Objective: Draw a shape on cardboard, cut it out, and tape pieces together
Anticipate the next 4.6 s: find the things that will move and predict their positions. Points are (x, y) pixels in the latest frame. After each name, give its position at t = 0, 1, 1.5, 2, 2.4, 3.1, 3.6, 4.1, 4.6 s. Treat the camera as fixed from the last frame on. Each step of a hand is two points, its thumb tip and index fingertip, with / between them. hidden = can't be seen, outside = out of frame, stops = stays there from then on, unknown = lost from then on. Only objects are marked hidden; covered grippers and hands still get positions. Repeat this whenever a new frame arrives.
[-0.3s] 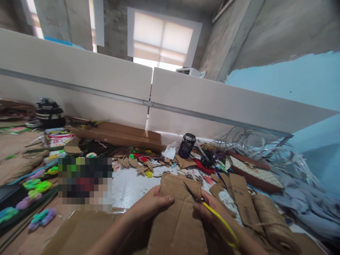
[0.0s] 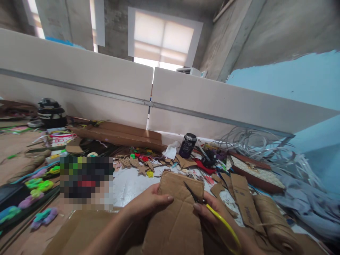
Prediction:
brown cardboard piece with drawn outline: (176, 214) (172, 214) (172, 215) (176, 215) (177, 215) (162, 205) (167, 205) (173, 202) (174, 200)
scissors with yellow and red handles: (207, 207) hidden hidden (202, 205) (200, 201) (212, 196) (220, 194) stops
left hand: (176, 201)/(180, 191) (173, 190)/(175, 182) (173, 190)/(176, 182) (174, 194)/(177, 184) (175, 197)/(179, 187) (158, 173)/(159, 169) (165, 182)/(167, 176) (170, 186)/(174, 189) (171, 188)/(173, 189)

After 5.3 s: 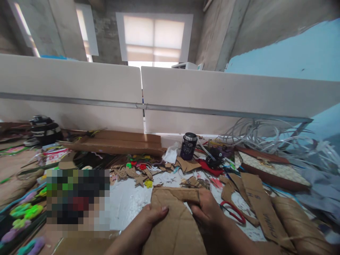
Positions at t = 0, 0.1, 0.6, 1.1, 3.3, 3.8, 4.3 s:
brown cardboard piece with drawn outline: (174, 223) (174, 224) (171, 225) (161, 218) (175, 221) (178, 223) (177, 228)
scissors with yellow and red handles: (226, 211) (226, 211) (226, 211) (226, 211) (198, 217) (202, 222) (202, 227)
left hand: (170, 206)/(174, 207) (171, 208)/(175, 208) (170, 209)/(174, 208) (160, 202)/(162, 202) (169, 202)/(171, 192) (171, 205)/(175, 196) (172, 210)/(177, 200)
right hand: (188, 205)/(183, 211) (190, 204)/(187, 210) (194, 193)/(189, 192) (211, 182)/(202, 169) (198, 220)/(192, 218) (199, 226)/(196, 230) (199, 227)/(195, 230)

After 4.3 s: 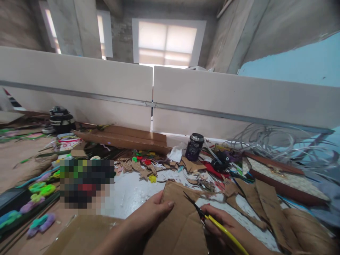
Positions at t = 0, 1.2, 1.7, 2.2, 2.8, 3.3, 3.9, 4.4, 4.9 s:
brown cardboard piece with drawn outline: (180, 221) (179, 228) (177, 228) (181, 231) (179, 231) (180, 238) (178, 238) (184, 230) (162, 213)
scissors with yellow and red handles: (207, 217) (209, 226) (207, 227) (209, 230) hidden hidden (215, 237) (214, 227) (213, 220)
left hand: (175, 203)/(181, 195) (180, 217)/(187, 202) (179, 216)/(187, 205) (183, 222)/(191, 211) (183, 222)/(192, 213) (183, 228)/(193, 217) (177, 218)/(190, 219) (178, 218)/(192, 224) (160, 185)/(171, 186)
right hand: (203, 221)/(198, 227) (206, 230)/(190, 221) (202, 231)/(199, 240) (210, 240)/(185, 210) unknown

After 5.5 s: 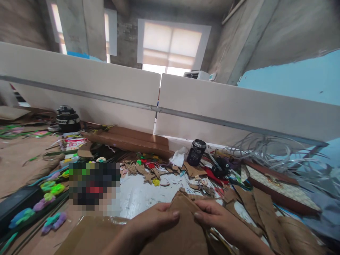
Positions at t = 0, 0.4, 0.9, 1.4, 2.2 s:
brown cardboard piece with drawn outline: (182, 227) (190, 232) (196, 231) (188, 233) (187, 174)
left hand: (181, 214)/(190, 220) (186, 223)/(196, 232) (192, 221)/(200, 229) (192, 217)/(197, 220) (175, 200)/(174, 186)
right hand: (195, 215)/(183, 217) (207, 233)/(200, 231) (206, 181)/(204, 188) (194, 189)/(189, 195) (220, 176)/(214, 176)

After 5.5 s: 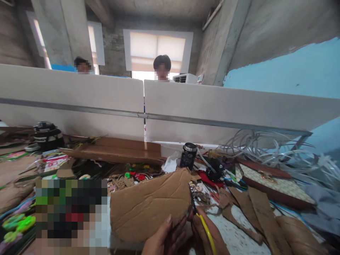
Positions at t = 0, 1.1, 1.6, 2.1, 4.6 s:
brown cardboard piece with drawn outline: (151, 207) (153, 208) (155, 207) (155, 207) (162, 194)
scissors with yellow and red handles: (198, 216) (202, 212) (204, 212) (205, 212) (208, 217)
left hand: (175, 216)/(180, 213) (176, 221)/(182, 218) (175, 222)/(186, 219) (174, 222)/(187, 220) (167, 213)/(166, 200)
right hand: (188, 221)/(185, 210) (192, 214)/(191, 203) (190, 209)/(189, 200) (193, 212)/(191, 203) (201, 215)/(200, 223)

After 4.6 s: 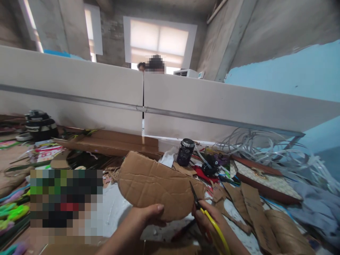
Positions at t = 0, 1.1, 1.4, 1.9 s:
brown cardboard piece with drawn outline: (158, 188) (133, 170) (146, 180) (165, 185)
scissors with yellow and red handles: (202, 210) (187, 230) (188, 229) hidden
left hand: (162, 205)/(162, 193) (134, 182)/(135, 178) (141, 190)/(143, 188) (172, 203)/(173, 199)
right hand: (196, 208)/(194, 216) (183, 247)/(185, 233) (195, 218)/(187, 202) (190, 210)/(181, 202)

